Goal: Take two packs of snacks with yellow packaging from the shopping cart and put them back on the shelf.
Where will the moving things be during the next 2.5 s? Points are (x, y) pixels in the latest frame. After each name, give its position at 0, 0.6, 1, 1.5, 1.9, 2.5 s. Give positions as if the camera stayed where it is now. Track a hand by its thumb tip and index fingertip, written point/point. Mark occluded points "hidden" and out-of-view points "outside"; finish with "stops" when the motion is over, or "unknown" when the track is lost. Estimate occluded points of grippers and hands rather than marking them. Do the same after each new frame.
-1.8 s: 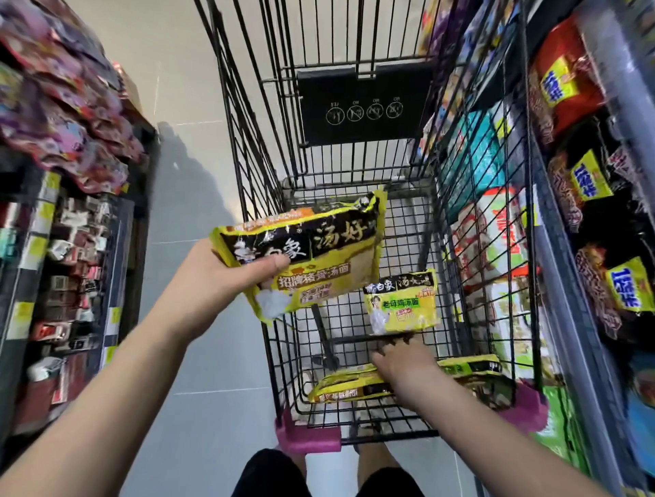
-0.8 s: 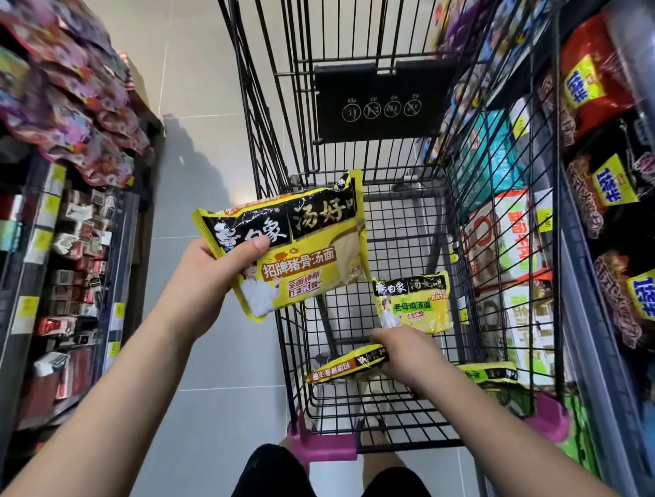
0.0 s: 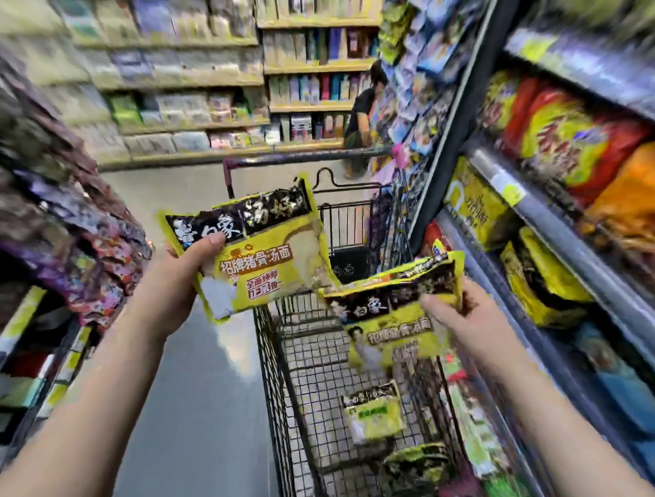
yellow pork-bone noodle pack with brown label: (251, 251) (281, 156) (324, 157) (421, 267) hidden hidden
yellow pork-bone noodle pack with brown label: (394, 313) (560, 163) (639, 177) hidden hidden hidden
left hand: (230, 235)/(233, 241) (252, 123)/(232, 128) (308, 128)/(290, 133) (406, 215)/(387, 208) unknown
right hand: (417, 298)/(423, 284) (603, 143)/(590, 142) outside unknown

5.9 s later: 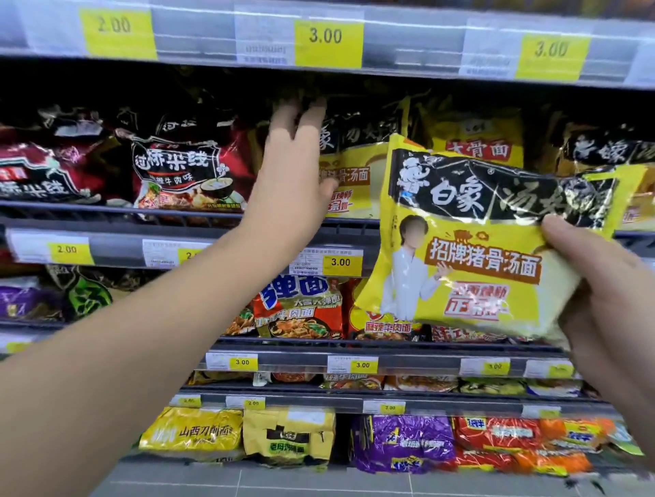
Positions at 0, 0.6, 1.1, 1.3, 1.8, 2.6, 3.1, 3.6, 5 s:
yellow pork-bone noodle pack with brown label: hidden (402, 153) (365, 151) (361, 156) (340, 164) (337, 116) (337, 116) hidden hidden

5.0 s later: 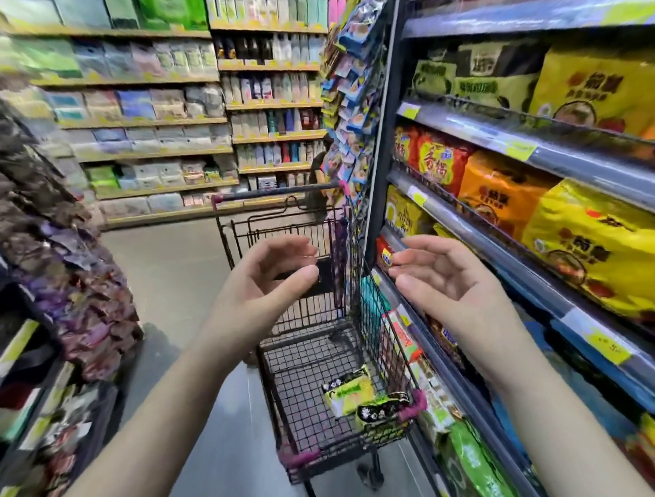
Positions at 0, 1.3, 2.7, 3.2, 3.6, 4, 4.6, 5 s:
yellow chicken noodle pack with green label: (384, 411) (384, 411) (322, 343) (303, 327) (298, 330) (295, 324) (281, 275) (274, 213)
yellow chicken noodle pack with green label and red corner print: (348, 390) (348, 390) (348, 390) (352, 387) (352, 392) (347, 397) (340, 302) (352, 212)
left hand: (313, 273)/(308, 245) (362, 436)/(366, 402) (318, 343)/(312, 349) (299, 321)/(296, 331) (293, 323)/(290, 332) (291, 317)/(286, 328) (277, 266)/(270, 279) (266, 204)/(264, 216)
right hand: (404, 284)/(405, 244) (374, 335)/(376, 324) (363, 337)/(364, 329) (352, 378)/(368, 377) (347, 388)/(372, 383) (341, 393)/(363, 396) (335, 295)/(344, 307) (356, 217)/(359, 217)

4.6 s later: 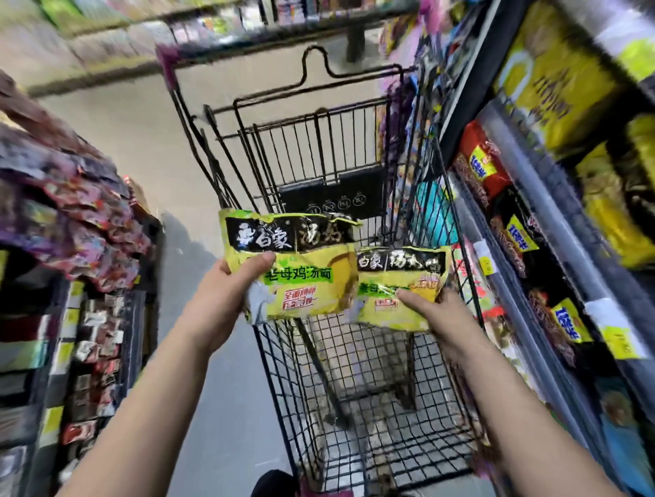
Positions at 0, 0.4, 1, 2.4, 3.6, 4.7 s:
yellow chicken noodle pack with green label: (292, 264) (241, 171) (278, 119) hidden hidden hidden
yellow chicken noodle pack with green label and red corner print: (399, 287) (515, 170) hidden hidden hidden hidden
left hand: (280, 257)/(274, 260) (199, 154)/(224, 163) (197, 79)/(233, 102) unknown
right hand: (393, 289)/(405, 287) (515, 191)/(511, 171) outside unknown

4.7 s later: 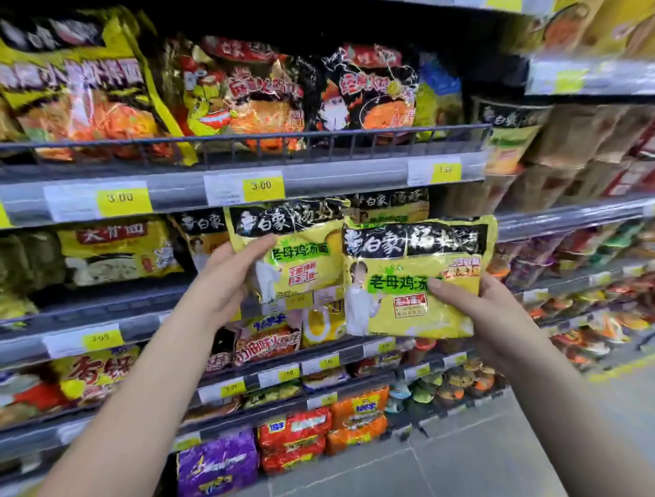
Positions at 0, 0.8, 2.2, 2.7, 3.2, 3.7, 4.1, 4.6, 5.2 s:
yellow chicken noodle pack with green label: (292, 249) (325, 231) (321, 234) (321, 234) (321, 234) (321, 234) (320, 231) stops
yellow chicken noodle pack with green label and red corner print: (414, 277) (460, 256) (412, 218) (402, 221) (404, 222) (418, 215) stops
left hand: (274, 240)/(272, 245) (315, 219)/(290, 235) (273, 262)/(250, 234) (276, 257)/(255, 228) (280, 252)/(258, 224) (285, 239)/(263, 231) (275, 240)/(270, 252) (280, 235)/(273, 239) (280, 237)/(271, 237)
right hand: (431, 286)/(428, 270) (483, 267)/(455, 259) (420, 213)/(409, 209) (406, 225)/(410, 224) (408, 230)/(432, 236) (386, 227)/(392, 218) (361, 209)/(356, 200) (352, 209)/(346, 201) (359, 209)/(356, 202)

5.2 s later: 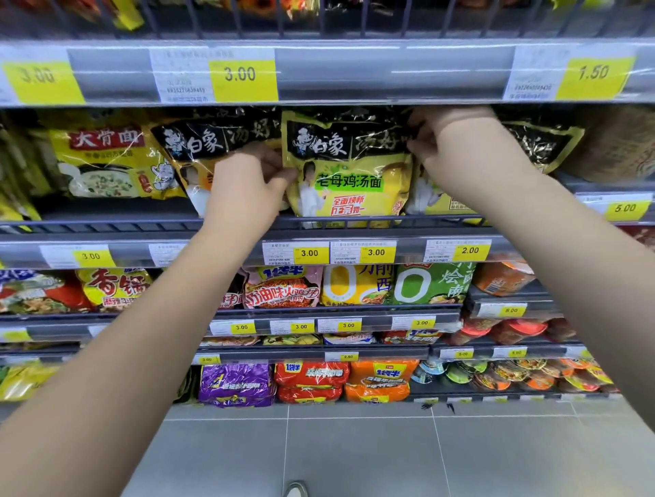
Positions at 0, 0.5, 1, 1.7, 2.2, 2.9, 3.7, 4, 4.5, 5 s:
yellow chicken noodle pack with green label and red corner print: (522, 154) (522, 154) (503, 165) (504, 165) (501, 169) hidden hidden hidden hidden hidden
left hand: (294, 169)/(283, 168) (451, 200)/(436, 174) (467, 206)/(446, 183) (452, 214)/(436, 169) (252, 220)/(218, 181) outside outside outside outside outside
right hand: (413, 140)/(413, 130) (549, 190)/(562, 189) (529, 182)/(521, 201) (530, 183)/(532, 190) (336, 192)/(337, 159) (72, 195)/(91, 172) outside outside outside/(17, 196) outside

